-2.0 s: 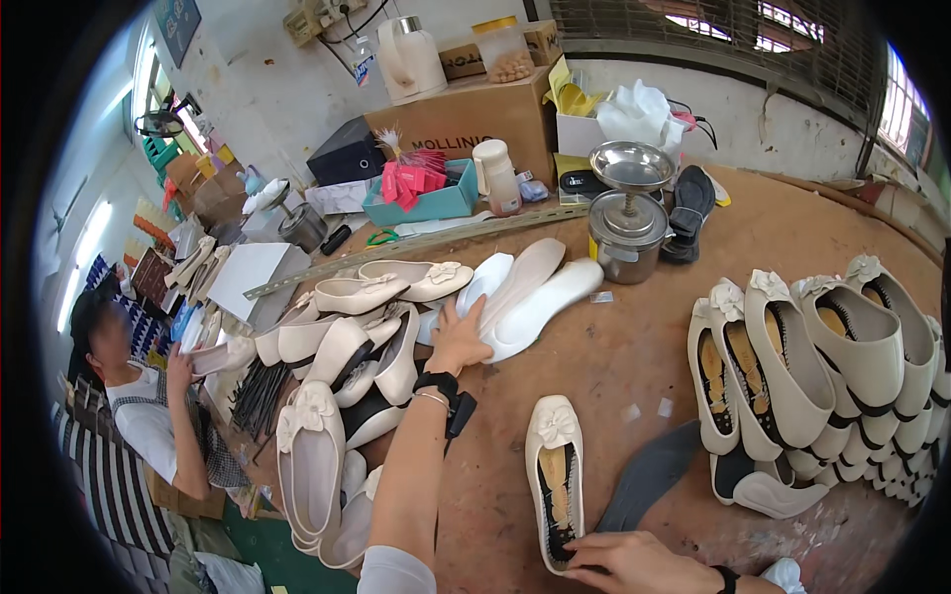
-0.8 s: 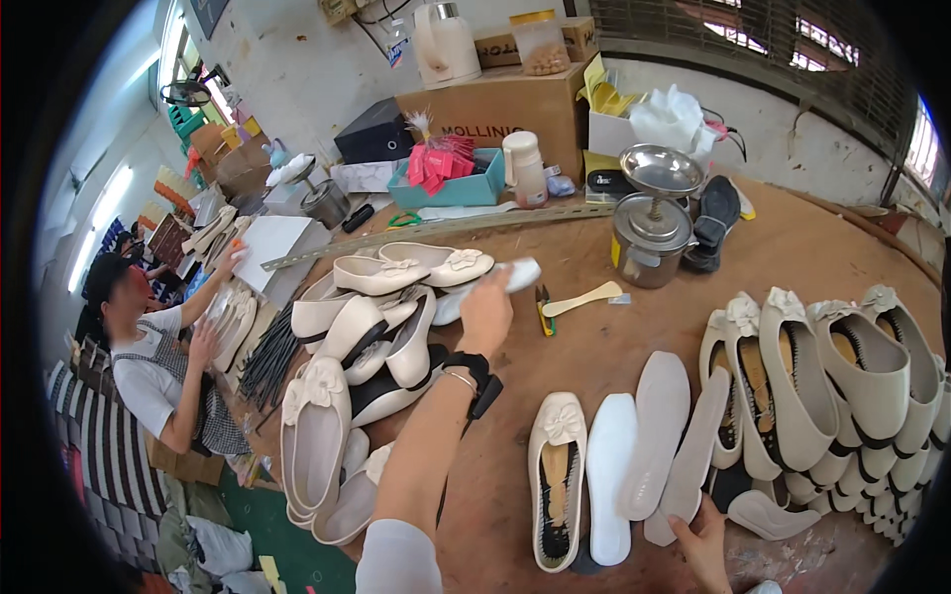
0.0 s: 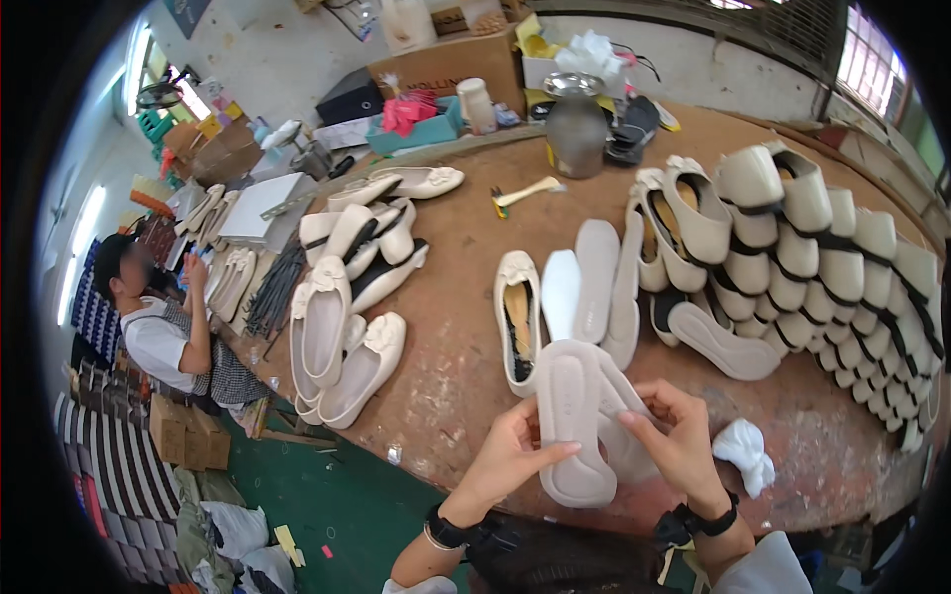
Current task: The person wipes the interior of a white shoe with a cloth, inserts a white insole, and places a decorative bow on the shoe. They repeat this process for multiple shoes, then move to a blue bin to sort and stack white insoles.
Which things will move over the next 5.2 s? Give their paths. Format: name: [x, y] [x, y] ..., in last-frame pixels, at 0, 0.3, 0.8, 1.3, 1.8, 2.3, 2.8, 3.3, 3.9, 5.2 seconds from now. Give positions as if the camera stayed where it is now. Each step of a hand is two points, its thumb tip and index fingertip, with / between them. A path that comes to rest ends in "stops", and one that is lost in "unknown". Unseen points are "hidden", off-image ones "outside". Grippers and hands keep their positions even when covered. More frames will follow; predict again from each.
cream flat shoe with bow: [517, 319] [517, 319] [520, 313] [547, 467] [546, 468] [549, 470] [553, 472] [556, 458] [463, 496] [566, 435]
beige insole: [572, 423] [599, 450] [720, 481] [671, 462] [581, 483] [550, 473] [552, 475] [553, 470] hidden [543, 466]
beige insole: [627, 416] [707, 397] [668, 419] stops
left hand: [578, 450]/[567, 389] [577, 444]/[577, 391] [541, 372]/[529, 359] [494, 522]/[504, 512] [531, 517]/[471, 469] [531, 535]/[432, 502] [507, 517]/[501, 492] [510, 505]/[497, 488] [602, 471]/[598, 449] [585, 532]/[579, 507]
right hand: [623, 414]/[624, 398] [723, 395]/[732, 368] [730, 448]/[721, 410] [714, 409]/[676, 390] [574, 504]/[556, 487] [519, 519]/[503, 505] [517, 524]/[502, 519] [547, 506]/[525, 499] [563, 401]/[552, 376] [562, 490]/[555, 457]

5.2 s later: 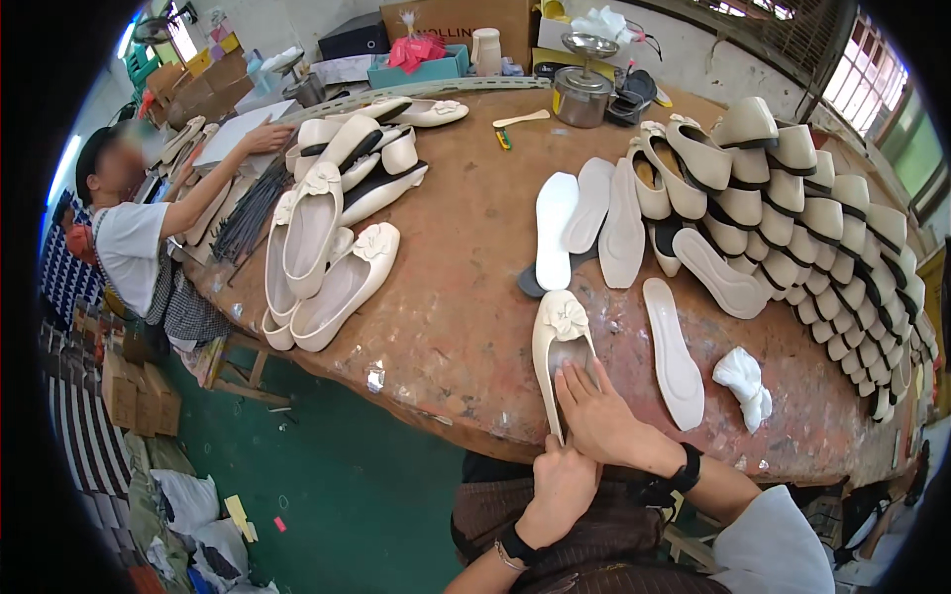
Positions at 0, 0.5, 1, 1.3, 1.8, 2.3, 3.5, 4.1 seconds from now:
cream flat shoe with bow: [565, 361] [563, 363] [529, 386] [305, 211] [311, 226] hidden hidden hidden
white insole: [554, 229] [554, 229] [554, 229] [554, 229] [554, 229] [554, 229] [495, 248] [533, 383]
beige insole: [588, 203] [588, 203] [588, 203] [588, 203] [588, 203] [588, 203] [558, 196] [630, 345]
pile of cream flat shoes: [357, 163] [357, 163] [357, 163] [357, 163] [357, 164] [320, 150] [366, 165] [366, 165]
left hand: [591, 467]/[584, 437] [595, 461]/[587, 422] [520, 475]/[513, 455] [320, 313]/[317, 298] [383, 211]/[417, 171] [298, 151]/[287, 118] [519, 246]/[508, 232] [557, 394]/[544, 369]
right hand: [569, 414]/[562, 375] [560, 358]/[563, 344] [598, 369]/[575, 340] [604, 404]/[618, 352] [597, 411]/[609, 360] unknown

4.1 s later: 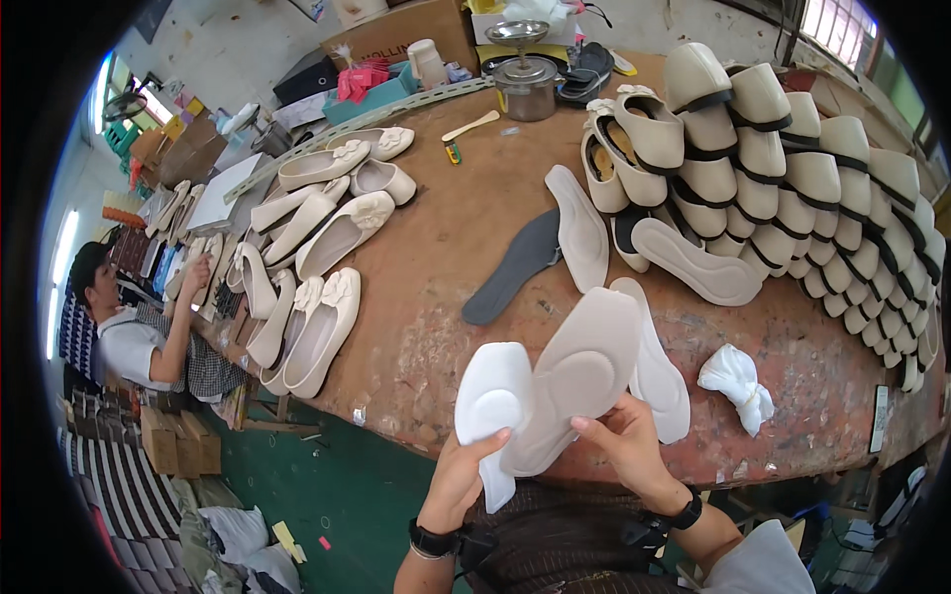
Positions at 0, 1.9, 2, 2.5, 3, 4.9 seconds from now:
white insole: [492, 416] [481, 396] [475, 397] [470, 393] [386, 376] hidden
beige insole: [574, 379] [619, 418] [598, 418] [517, 439] [441, 430] hidden
beige insole: [657, 364] [657, 364] [657, 364] [657, 364] [630, 376] hidden
left hand: [507, 430]/[500, 402] [484, 421]/[433, 385] [483, 437]/[441, 405] [519, 466]/[531, 444] [463, 443]/[464, 429] [453, 461]/[470, 430]
right hand: [574, 424]/[569, 402] [626, 433]/[620, 416] [611, 430]/[605, 415] [536, 449]/[548, 412] [631, 410]/[649, 373] [601, 322]/[587, 282]

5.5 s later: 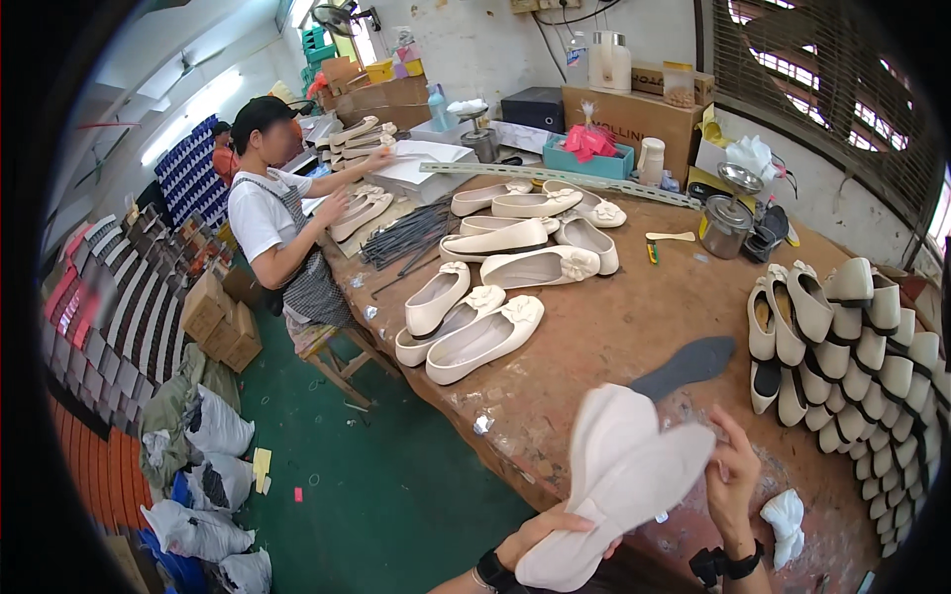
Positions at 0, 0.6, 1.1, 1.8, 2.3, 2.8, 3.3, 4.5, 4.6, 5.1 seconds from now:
stack of beige insoles: [606, 483] [588, 478] [637, 457] [609, 466] [569, 444] [530, 445] [579, 458] [681, 326] [680, 283] [653, 215]
left hand: [585, 522]/[618, 507] [579, 527]/[600, 511] [573, 527]/[568, 520] [578, 511]/[601, 497] [579, 490]/[586, 467] [590, 488]/[570, 459] [611, 505]/[616, 462] [558, 425]/[541, 398] [557, 424]/[541, 400] [552, 425]/[536, 404]
right hand: [702, 462]/[696, 455] [645, 493]/[643, 492] [637, 495]/[642, 473] [654, 496]/[664, 463] [751, 476]/[758, 462] [608, 531]/[611, 521] [622, 532]/[627, 526] [684, 363]/[687, 355] [681, 315]/[683, 311] [619, 300]/[627, 292]

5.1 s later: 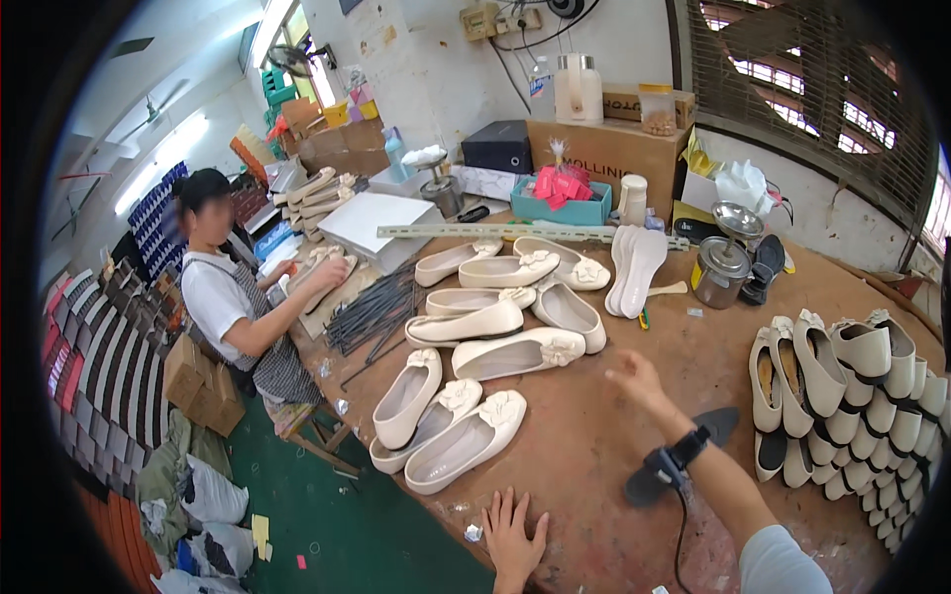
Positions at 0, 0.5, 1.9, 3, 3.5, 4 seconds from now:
dark gray insole: [681, 454] [681, 454] [639, 478] [794, 313] [787, 250] [777, 261]
right hand: [608, 374]/[615, 359] [666, 523]/[676, 492] [694, 468]/[688, 462] [782, 387]/[799, 369] [774, 272]/[789, 252] [778, 577]/[778, 570]

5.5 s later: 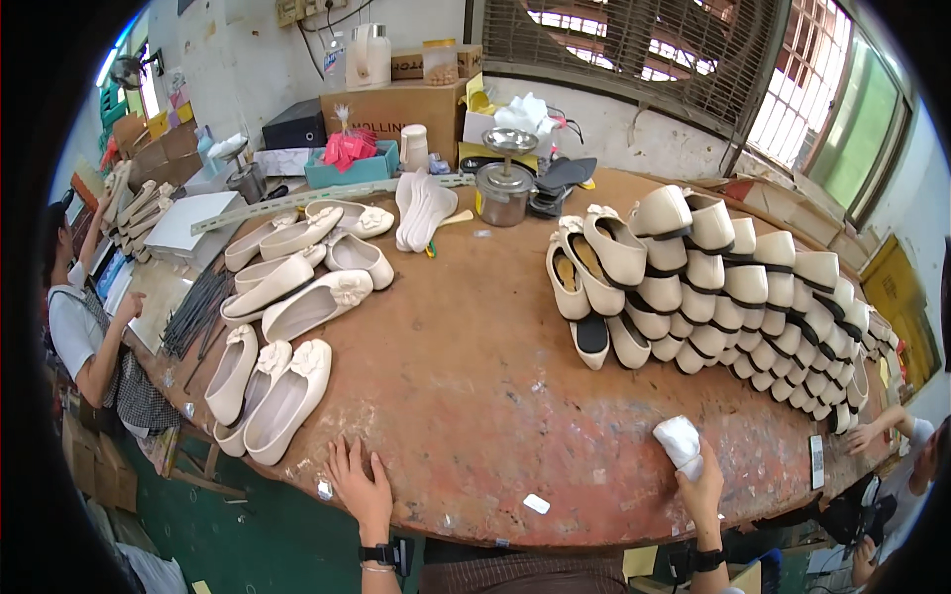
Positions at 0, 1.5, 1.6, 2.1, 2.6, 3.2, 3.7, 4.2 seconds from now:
stack of beige insoles: [422, 209] [422, 209] [422, 209] [422, 209] [434, 203] [233, 236] [247, 297] [253, 247]
left hand: [373, 458]/[355, 441] [385, 451]/[367, 439] [385, 449]/[367, 437] [394, 456]/[376, 443] [424, 489]/[401, 461] outside/[318, 592] outside outside
right hand: [677, 474]/[701, 436] [445, 447]/[439, 406] [446, 443]/[441, 404] [426, 248]/[448, 219] [448, 237]/[463, 206] [280, 257]/[264, 237] [294, 301]/[279, 286] [304, 248]/[295, 236]

